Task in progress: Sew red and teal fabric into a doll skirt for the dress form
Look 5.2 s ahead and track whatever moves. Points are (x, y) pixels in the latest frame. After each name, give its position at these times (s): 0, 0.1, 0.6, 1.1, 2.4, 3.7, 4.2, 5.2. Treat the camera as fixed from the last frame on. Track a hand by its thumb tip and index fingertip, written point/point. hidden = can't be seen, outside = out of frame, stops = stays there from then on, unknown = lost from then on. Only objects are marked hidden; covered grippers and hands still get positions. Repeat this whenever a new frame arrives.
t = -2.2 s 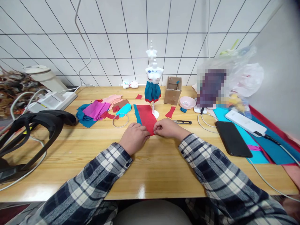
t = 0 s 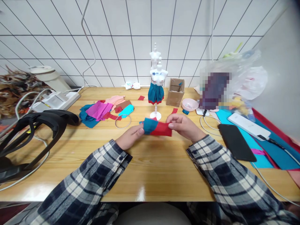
red and teal fabric strip: (157, 128) (161, 145) (160, 164) (154, 162) stops
thin roll of double-sided tape: (123, 121) (123, 121) (123, 121) (123, 121) (123, 121) (123, 121) (123, 121) (148, 121)
left hand: (144, 129)/(155, 132) (135, 126)/(154, 147) (153, 127)/(153, 128) (149, 131)/(148, 132) (148, 131)/(149, 131) (144, 132)/(148, 134) (138, 125)/(139, 123) (151, 132)/(152, 128)
right hand: (166, 126)/(165, 126) (173, 120)/(172, 121) (158, 131)/(160, 132) (160, 129)/(157, 125) (158, 129)/(156, 129) (171, 129)/(163, 131) (162, 130)/(160, 126) (155, 129)/(156, 122)

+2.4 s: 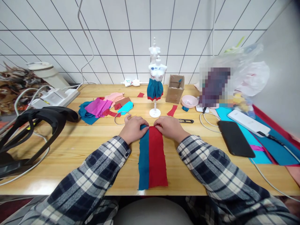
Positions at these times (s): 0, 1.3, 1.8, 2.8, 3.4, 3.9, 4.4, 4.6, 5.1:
thin roll of double-sided tape: (122, 118) (122, 118) (122, 118) (147, 117) (146, 119) (148, 125) (120, 112) (122, 115) (123, 115)
left hand: (147, 128)/(148, 127) (143, 129)/(148, 130) (137, 122)/(139, 120) (150, 128)/(151, 124) (149, 129)/(151, 127) (150, 130)/(149, 134) (125, 115)/(125, 112) (129, 115)/(129, 113) (150, 129)/(149, 131)
right hand: (157, 125)/(155, 126) (170, 126)/(162, 127) (161, 127)/(159, 123) (153, 125)/(155, 118) (154, 126)/(154, 118) (151, 130)/(150, 131) (156, 124)/(153, 126) (154, 128)/(151, 128) (151, 129)/(150, 129)

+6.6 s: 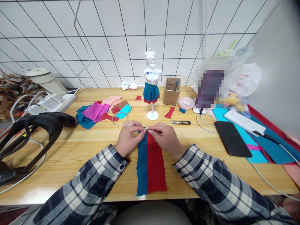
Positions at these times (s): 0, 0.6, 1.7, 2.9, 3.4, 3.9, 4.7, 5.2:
small white strip of tape: (145, 129) (146, 128) (151, 129) (174, 86) hidden hidden hidden hidden
left hand: (145, 130)/(146, 132) (145, 130)/(147, 133) (147, 133)/(148, 134) (146, 132)/(148, 133) (145, 132)/(149, 131) (146, 132)/(149, 131) (147, 132)/(149, 133) (151, 135)/(153, 135)
right hand: (150, 131)/(145, 131) (149, 133)/(146, 130) (152, 130)/(155, 130) (175, 87)/(172, 86) (174, 99)/(171, 96) (150, 130)/(148, 128) (148, 135)/(147, 131) (152, 129)/(151, 132)

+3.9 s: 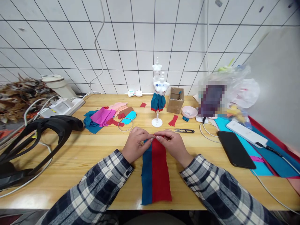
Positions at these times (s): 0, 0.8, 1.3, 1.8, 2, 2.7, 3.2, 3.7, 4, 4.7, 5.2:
left hand: (152, 139)/(155, 138) (154, 138)/(155, 139) (158, 142)/(159, 141) (160, 138)/(157, 132) (161, 136)/(158, 135) (161, 136)/(162, 134) (162, 137)/(164, 134) (162, 136)/(164, 132) (158, 135)/(159, 133) (159, 134)/(160, 134) (160, 134)/(160, 135)
right hand: (156, 136)/(154, 135) (155, 141)/(153, 138) (158, 136)/(157, 138) (166, 130)/(163, 125) (166, 131)/(163, 132) (163, 134)/(162, 131) (165, 132)/(165, 133) (166, 130)/(167, 131) (164, 133)/(164, 133) stops

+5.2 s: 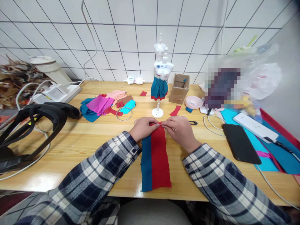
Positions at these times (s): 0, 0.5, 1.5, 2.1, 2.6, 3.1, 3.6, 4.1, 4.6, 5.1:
left hand: (160, 125)/(160, 126) (161, 124)/(161, 125) (159, 125)/(160, 124) (157, 126)/(157, 125) (154, 125)/(155, 126) (153, 125)/(155, 126) (149, 124)/(153, 129) (149, 127)/(152, 130) (153, 127)/(152, 128) (156, 129)/(155, 126)

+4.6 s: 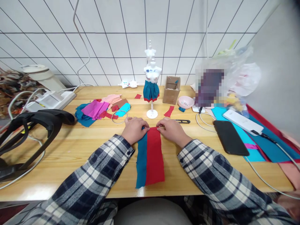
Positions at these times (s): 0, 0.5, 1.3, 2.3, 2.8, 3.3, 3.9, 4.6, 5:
red and teal fabric strip: (150, 156) (149, 158) (150, 130) (147, 120) stops
left hand: (148, 128)/(148, 129) (151, 129)/(150, 127) (143, 121)/(143, 118) (148, 136)/(148, 137) (146, 135)/(147, 136) (144, 134)/(145, 136) (146, 136)/(149, 139) (144, 133)/(147, 135) (148, 131)/(147, 130)
right hand: (159, 128)/(158, 127) (157, 129)/(158, 130) (161, 121)/(158, 122) (157, 135)/(155, 133) (157, 134)/(155, 134) (157, 133)/(156, 133) (158, 133)/(158, 133) (157, 132)/(155, 131) (157, 130)/(156, 130)

